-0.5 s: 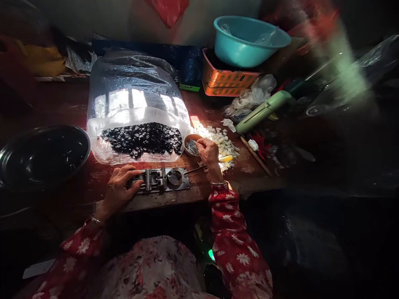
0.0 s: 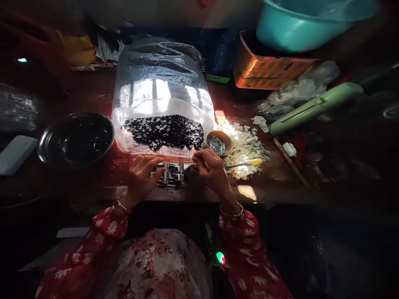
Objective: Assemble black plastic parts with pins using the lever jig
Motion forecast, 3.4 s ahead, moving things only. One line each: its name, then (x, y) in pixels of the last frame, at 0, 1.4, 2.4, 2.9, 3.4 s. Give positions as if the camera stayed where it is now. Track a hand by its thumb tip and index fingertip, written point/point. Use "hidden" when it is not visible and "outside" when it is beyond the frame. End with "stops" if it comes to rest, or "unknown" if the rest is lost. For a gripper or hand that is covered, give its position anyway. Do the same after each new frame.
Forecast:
metal jig lever with yellow handle: (237, 165) (224, 168) (220, 198) (219, 199) (208, 209)
left hand: (163, 168)/(163, 162) (158, 175)/(163, 175) (157, 179)/(155, 163) (161, 182)/(157, 163) (163, 188)/(158, 162)
right hand: (195, 157)/(193, 160) (224, 164)/(224, 161) (227, 207)/(220, 199) (227, 209)/(220, 206) (214, 220)/(204, 221)

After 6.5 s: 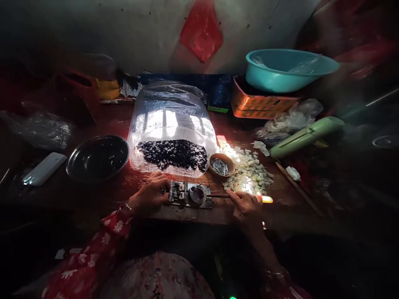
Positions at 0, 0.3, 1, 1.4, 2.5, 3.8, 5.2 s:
metal jig lever with yellow handle: (228, 196) (225, 192) (239, 187) stops
black plastic pinned assembly: (173, 191) (167, 175) (135, 165) hidden hidden hidden hidden
small black plastic part: hidden hidden hidden (165, 166) (162, 187) (164, 189) (166, 192)
small black plastic part: hidden hidden hidden (169, 166) (183, 189) (180, 192) (179, 193)
left hand: (168, 192)/(169, 192) (161, 183)/(161, 182) (140, 165)/(139, 165) (162, 168)/(163, 168) (161, 190)/(165, 188) (160, 192)/(163, 190) (164, 194)/(163, 195)
right hand: (238, 200)/(227, 191) (237, 197)/(225, 186) (216, 184)/(212, 180) (169, 168)/(166, 165) (186, 194)/(182, 191) (182, 196)/(180, 195) (183, 195)/(179, 194)

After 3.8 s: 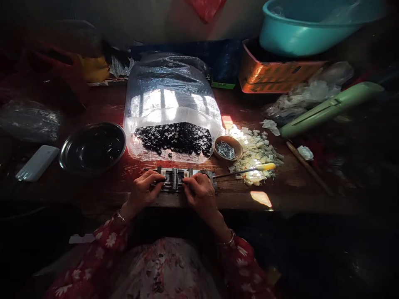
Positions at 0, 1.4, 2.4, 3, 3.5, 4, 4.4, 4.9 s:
small black plastic part: hidden hidden hidden (160, 154) (161, 161) (169, 172) stops
small black plastic part: hidden hidden hidden (169, 154) (184, 163) (183, 174) (181, 174) (180, 172)
left hand: (162, 182)/(165, 179) (166, 183)/(165, 184) (164, 184)/(165, 184) (158, 155)/(161, 152) (161, 162)/(163, 161) (165, 175)/(170, 173) (165, 175)/(169, 173) (166, 172)/(169, 171)
right hand: (186, 184)/(183, 183) (187, 183)/(183, 182) (185, 184)/(183, 186) (172, 155)/(168, 155) (185, 163)/(185, 162) (184, 173)/(184, 174) stops

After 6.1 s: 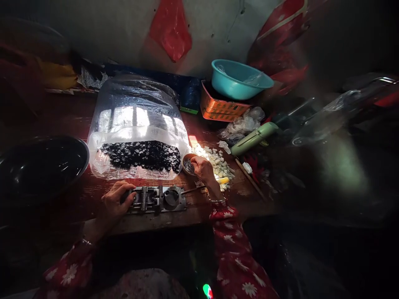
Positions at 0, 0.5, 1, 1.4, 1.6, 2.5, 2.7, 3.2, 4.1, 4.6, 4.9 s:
metal jig lever with yellow handle: (202, 187) (202, 187) (202, 187) (202, 187) (202, 187) (202, 187) (202, 187) (203, 188) (196, 226) stops
small metal pins: hidden hidden (195, 160) (158, 193) (152, 195) (142, 193) (144, 196) hidden hidden hidden hidden
left hand: (134, 192)/(135, 189) (134, 192)/(135, 189) (133, 192)/(132, 187) (155, 196)/(156, 194) (149, 199)/(150, 200) (136, 203)/(139, 203) (137, 202)/(140, 201) (136, 199)/(137, 198) (137, 208)/(134, 188) (149, 191)/(150, 193) (150, 191)/(150, 193)
right hand: (192, 163)/(189, 163) (191, 160)/(188, 161) (196, 157)/(195, 159) (163, 188)/(164, 187) (156, 194)/(156, 194) (150, 192)/(146, 197) (155, 190)/(150, 192) (206, 185)/(205, 183) (206, 238)/(201, 239) (203, 238)/(198, 242) (203, 238)/(200, 244)

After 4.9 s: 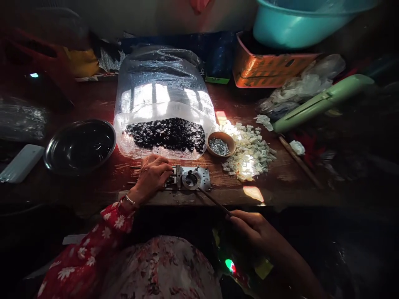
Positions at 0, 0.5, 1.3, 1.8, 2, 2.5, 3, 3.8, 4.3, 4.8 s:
metal jig lever with yellow handle: (222, 207) (212, 215) (196, 219) (193, 223) (199, 223) (223, 205) (230, 187) (238, 166) stops
black plastic pinned assembly: (164, 177) (164, 177) (164, 177) (164, 177) (164, 177) (164, 177) (160, 165) (105, 147) hidden hidden
left hand: (172, 170)/(172, 171) (158, 186)/(157, 166) (164, 189)/(160, 166) (163, 187)/(158, 165) (157, 181)/(159, 168) (161, 180)/(161, 183) (156, 174)/(155, 177) (113, 146)/(113, 143) (163, 134)/(165, 129) (159, 138)/(162, 136)
right hand: (228, 218)/(224, 223) (215, 227)/(220, 240) (195, 229)/(194, 246) (189, 232)/(186, 245) (193, 232)/(190, 244) (227, 212)/(231, 214) (219, 184)/(221, 181) (198, 162)/(195, 163) (169, 135)/(166, 132) (175, 142)/(173, 139)

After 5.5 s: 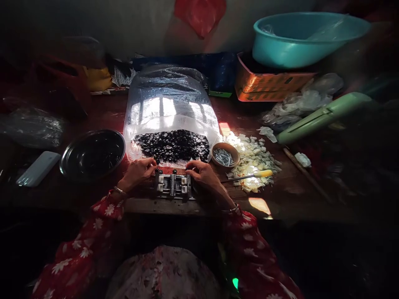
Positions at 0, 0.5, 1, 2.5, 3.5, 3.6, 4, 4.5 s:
small black plastic part: (156, 167) (156, 170) (161, 179) hidden hidden hidden hidden hidden
small black plastic part: (186, 169) (188, 183) (183, 185) hidden hidden hidden hidden hidden
small black plastic part: hidden hidden (175, 171) (175, 171) (182, 177) (182, 178) (180, 178) (180, 181)
small black plastic part: hidden (159, 166) (159, 166) (159, 166) (165, 167) (166, 166) (163, 178) (164, 179)
left hand: (157, 166)/(157, 167) (154, 171)/(158, 172) (158, 181)/(161, 178) (151, 170)/(154, 170) (163, 169)/(163, 170) (164, 169)/(165, 169) (159, 182)/(164, 181) (162, 182)/(164, 181)
right hand: (187, 170)/(186, 169) (191, 184)/(188, 181) (185, 190)/(182, 188) (183, 171)/(177, 172) (185, 179)/(181, 179) (184, 179)/(181, 179) (182, 180)/(180, 181) (181, 181)/(181, 182)

